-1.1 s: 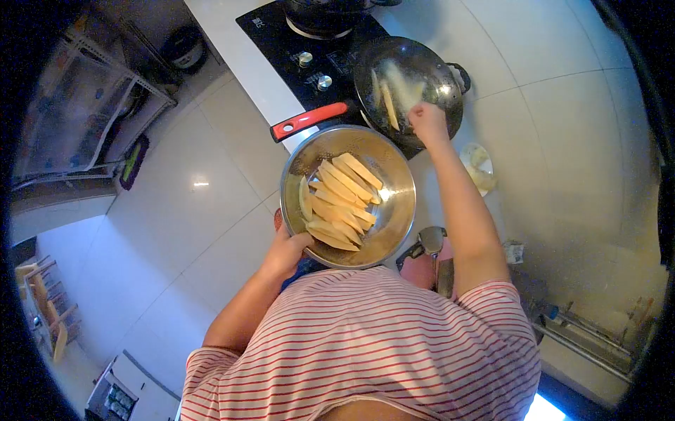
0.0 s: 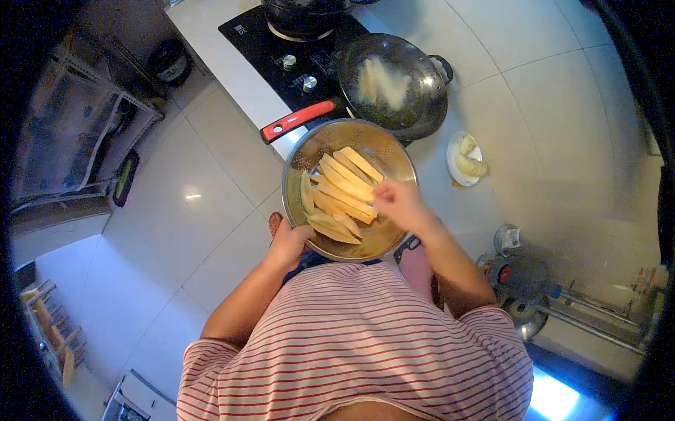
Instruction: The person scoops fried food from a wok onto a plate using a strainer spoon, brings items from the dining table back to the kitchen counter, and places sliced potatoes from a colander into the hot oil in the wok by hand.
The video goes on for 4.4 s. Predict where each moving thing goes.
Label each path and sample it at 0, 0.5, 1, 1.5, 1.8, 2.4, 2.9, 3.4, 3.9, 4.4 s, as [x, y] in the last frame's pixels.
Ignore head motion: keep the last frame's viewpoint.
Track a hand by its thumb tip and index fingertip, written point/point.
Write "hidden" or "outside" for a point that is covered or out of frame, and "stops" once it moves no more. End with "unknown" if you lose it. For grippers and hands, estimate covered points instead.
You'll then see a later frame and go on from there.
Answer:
potato strip: [351, 184] [393, 124] [372, 108] [372, 108] [372, 108] hidden hidden hidden hidden hidden
potato strip: hidden [342, 176] [346, 176] [364, 166] [438, 127] [399, 102] hidden hidden hidden hidden
potato strip: [363, 164] [363, 164] [363, 164] [363, 164] [363, 164] [363, 164] [359, 166] [434, 122] [413, 98] hidden
right hand: [377, 199]/[379, 195] [406, 119]/[409, 120] [366, 188]/[369, 181] [389, 178]/[392, 172] [450, 136]/[454, 134] [406, 141]/[407, 137] [376, 192]/[380, 184] [446, 129]/[448, 127] [432, 110]/[434, 107] [378, 178]/[379, 170]

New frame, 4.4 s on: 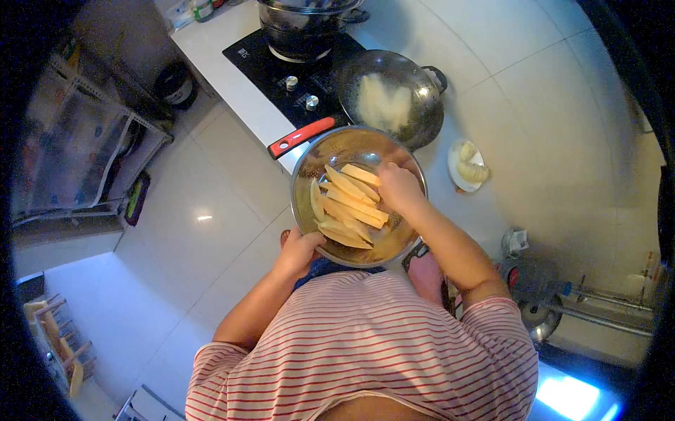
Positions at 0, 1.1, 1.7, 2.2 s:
potato strip: [358, 205] [435, 136] [412, 119] [412, 119]
right hand: [384, 184]/[385, 176] [440, 137]/[444, 133] [406, 163]/[405, 158] [383, 213]/[384, 206]

